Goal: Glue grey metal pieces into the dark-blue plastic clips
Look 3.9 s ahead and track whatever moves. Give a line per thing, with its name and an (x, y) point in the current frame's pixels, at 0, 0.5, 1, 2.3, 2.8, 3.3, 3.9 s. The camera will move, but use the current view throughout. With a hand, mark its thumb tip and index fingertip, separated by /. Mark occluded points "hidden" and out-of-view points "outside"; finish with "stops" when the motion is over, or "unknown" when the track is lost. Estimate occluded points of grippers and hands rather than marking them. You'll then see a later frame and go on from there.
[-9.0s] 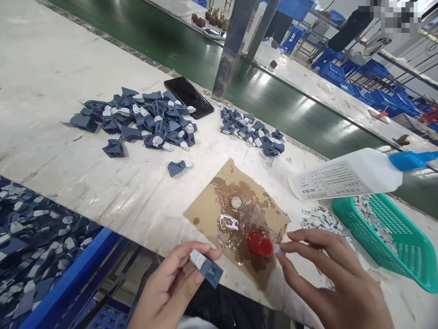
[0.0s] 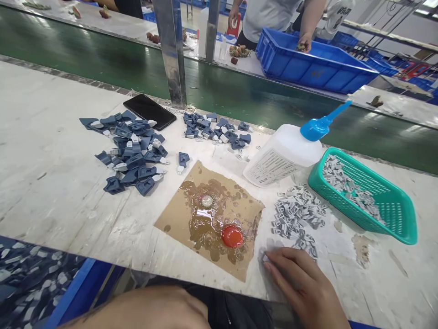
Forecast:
handful of dark-blue clips: hidden hidden (212, 321) hidden hidden hidden (175, 290)
small grey metal piece: (266, 259) (267, 255) (267, 258) (265, 252) (233, 243) (228, 239) (210, 286)
right hand: (275, 266)/(268, 257) (276, 263)/(270, 253) (276, 265)/(272, 258) (271, 257)/(268, 251) (240, 244)/(235, 243) (244, 246)/(239, 242) (219, 288)/(211, 284)

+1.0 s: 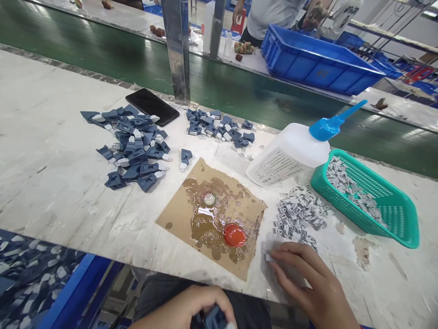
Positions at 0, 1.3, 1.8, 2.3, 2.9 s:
handful of dark-blue clips: (214, 319) hidden hidden hidden (178, 288)
small grey metal piece: (268, 258) (266, 251) (236, 243) (231, 238) (212, 284)
right hand: (278, 265)/(274, 258) (273, 257)/(270, 251) (243, 243)/(238, 242) (247, 245)/(242, 241) (222, 287)/(214, 283)

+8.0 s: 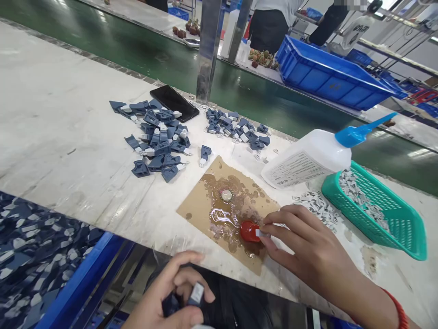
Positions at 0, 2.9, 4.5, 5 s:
small grey metal piece: hidden (282, 228) (289, 245) (296, 249)
right hand: (265, 234)/(261, 235) (290, 239)/(284, 230) (297, 257)/(293, 247) (302, 258)/(301, 250)

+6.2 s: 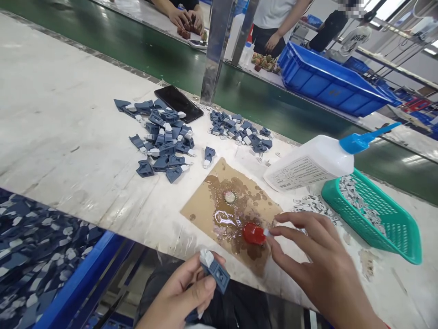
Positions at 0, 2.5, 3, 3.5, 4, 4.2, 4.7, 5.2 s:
dark-blue clip with white tip: hidden hidden hidden (239, 285) (242, 285) (242, 291) (222, 297) (211, 307)
small grey metal piece: hidden hidden hidden (290, 245) (290, 248) (289, 247) (261, 235) (290, 241)
right hand: (277, 238)/(274, 236) (300, 234)/(298, 229) (296, 252)/(294, 244) (302, 254)/(295, 246) (299, 255)/(292, 249) (300, 257)/(291, 252) (270, 237)/(266, 235) (288, 239)/(286, 236)

